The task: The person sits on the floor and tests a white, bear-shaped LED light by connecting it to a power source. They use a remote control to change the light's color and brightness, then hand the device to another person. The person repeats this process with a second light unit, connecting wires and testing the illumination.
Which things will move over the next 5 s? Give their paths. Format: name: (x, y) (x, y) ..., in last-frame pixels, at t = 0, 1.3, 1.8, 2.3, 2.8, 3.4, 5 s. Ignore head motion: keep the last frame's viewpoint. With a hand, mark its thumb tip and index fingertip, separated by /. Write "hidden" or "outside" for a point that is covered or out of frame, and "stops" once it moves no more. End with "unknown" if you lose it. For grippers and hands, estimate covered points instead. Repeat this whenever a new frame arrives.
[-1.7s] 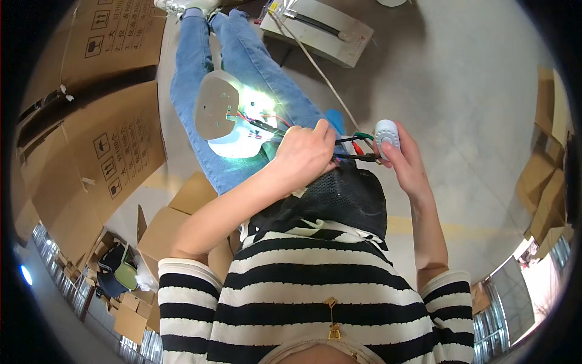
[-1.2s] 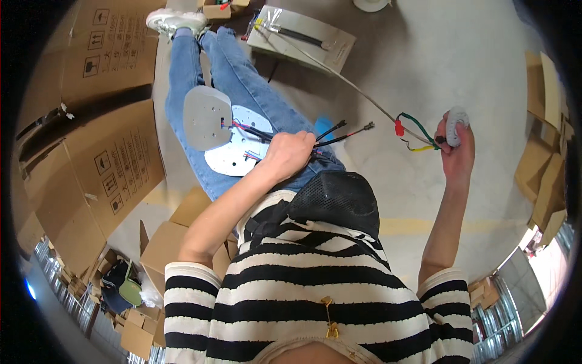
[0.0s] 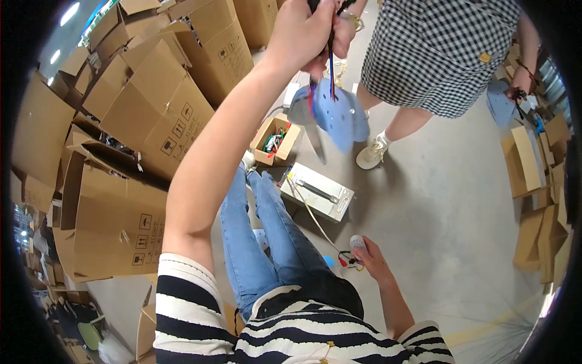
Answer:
white LED board with beige back: hidden (219, 278) (218, 268) (248, 251) (249, 254) (225, 244) (235, 245)
white LED board with black lead: hidden (261, 243) (261, 243) (261, 243) (263, 245) hidden (246, 241)
white oval control switch with colored wires: (357, 245) (342, 206) (332, 205) (330, 205) (331, 206) (325, 214) (320, 240)
left hand: outside/(335, 20) (253, 273)/(255, 280) (244, 271)/(241, 271) (280, 243)/(283, 242) (276, 235)/(286, 229) (241, 241)/(244, 243) (287, 264)/(293, 253)
right hand: (355, 250)/(352, 246) (336, 219)/(342, 207) (327, 217)/(332, 206) (325, 216)/(330, 206) (326, 217)/(332, 208) (321, 225)/(324, 215) (312, 259)/(309, 238)

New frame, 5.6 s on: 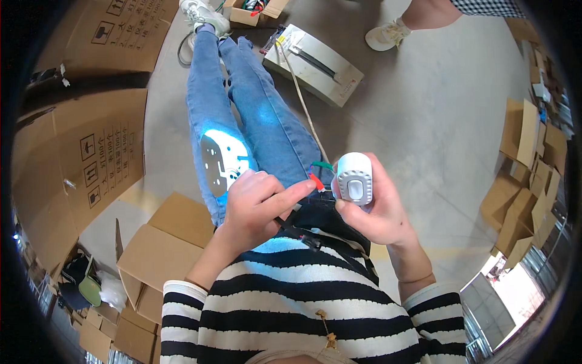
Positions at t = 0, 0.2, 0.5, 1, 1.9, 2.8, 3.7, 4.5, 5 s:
white LED board with beige back: (214, 167) (208, 167) (193, 166) (204, 167) (220, 169) (227, 164) (212, 166) (211, 173) (218, 170)
white LED board with black lead: (231, 156) (226, 159) (216, 159) (216, 159) (240, 157) (245, 151) (219, 145) (228, 134) (252, 151)
white oval control switch with colored wires: (355, 178) (353, 182) (358, 187) (349, 184) (369, 184) (372, 175) (326, 256) (318, 259) (360, 196)
left hand: (284, 202)/(309, 185) (289, 204)/(313, 186) (151, 203)/(172, 169) (184, 199)/(181, 161) (299, 192)/(312, 170) (290, 196)/(304, 189) (205, 64)/(228, 71) (298, 77)/(277, 86) (318, 216)/(322, 207)
right hand: (340, 205)/(337, 168) (342, 207)/(340, 171) (354, 210)/(346, 174) (346, 192)/(337, 175) (361, 205)/(356, 173) (358, 202)/(357, 164) (330, 269)/(313, 247) (320, 272)/(307, 248) (358, 206)/(348, 187)

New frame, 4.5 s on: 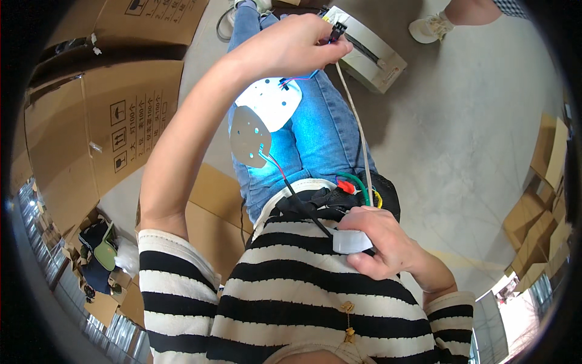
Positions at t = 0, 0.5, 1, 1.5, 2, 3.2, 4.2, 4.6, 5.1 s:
white LED board with beige back: (250, 136) (257, 135) (277, 145) (273, 152) (531, 65) hidden hidden hidden hidden
white LED board with black lead: (271, 102) (296, 119) (324, 148) (322, 153) (538, 88) hidden hidden hidden hidden
white oval control switch with colored wires: (351, 241) (403, 180) (457, 170) (441, 180) (430, 176) (458, 154) (493, 103) (482, 88) (470, 86)
left hand: (349, 50)/(327, 58) (358, 194)/(363, 186) (338, 231)/(346, 224) (308, 235)/(314, 226) unknown
right hand: (350, 256)/(342, 227) (401, 190)/(392, 169) (461, 171)/(445, 153) (440, 182)/(429, 165) (429, 181)/(420, 169) (438, 166)/(452, 140) (469, 129)/(466, 74) (455, 119)/(454, 61) (436, 115)/(442, 59)

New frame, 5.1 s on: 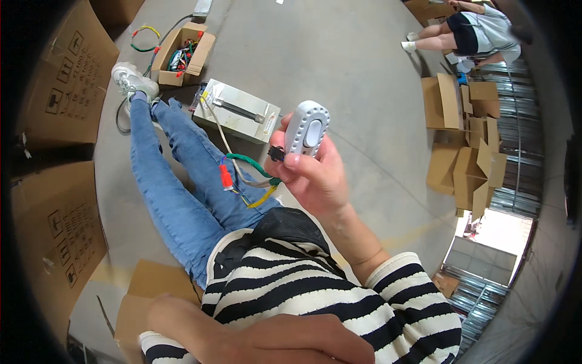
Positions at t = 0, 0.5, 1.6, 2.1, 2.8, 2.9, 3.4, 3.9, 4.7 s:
white oval control switch with colored wires: (307, 130) (305, 135) (336, 114) (325, 111) (135, 186) (146, 224) (169, 172) (213, 133) (224, 107)
left hand: outside outside (233, 186)/(233, 153) (200, 164)/(222, 153) (211, 194)/(223, 161) (200, 201)/(220, 171) (148, 179)/(183, 174) (227, 158)/(220, 160) (187, 79)/(184, 76)
right hand: (290, 160)/(287, 121) (285, 164)/(284, 124) (328, 141)/(317, 107) (322, 116)/(313, 104) (224, 205)/(210, 189) (223, 217)/(208, 206) (227, 205)/(230, 206) (236, 138)/(231, 144) (239, 115)/(239, 119)

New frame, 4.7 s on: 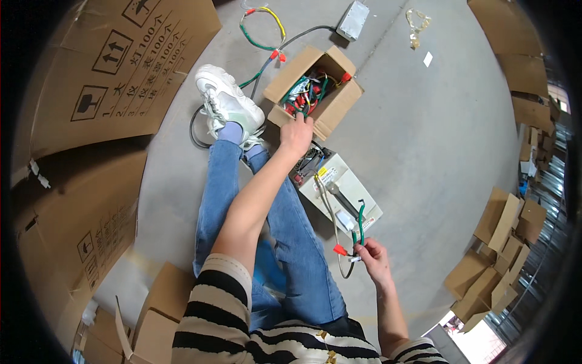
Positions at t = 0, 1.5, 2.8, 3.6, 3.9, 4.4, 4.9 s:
white oval control switch with colored wires: (346, 220) (337, 223) (330, 200) (342, 224) (349, 226) (351, 232) (351, 251)
green wire harness with red connector: (301, 107) (304, 66) (282, 99) stops
yellow wire harness with red connector: (334, 82) (334, 82) (337, 93) (365, 82) (362, 84) (328, 83) (320, 95)
left hand: (308, 131)/(305, 124) (298, 67)/(309, 65) (345, 96)/(346, 94) (388, 50)/(389, 47) (402, 37)/(404, 37) (344, 81)/(329, 73) (281, 189)/(282, 188)
right hand: (358, 247)/(355, 249) (350, 249)/(347, 252) (344, 217)/(340, 220) (355, 240)/(351, 240) (360, 247)/(356, 247) (359, 255)/(356, 256) (355, 275)/(351, 279)

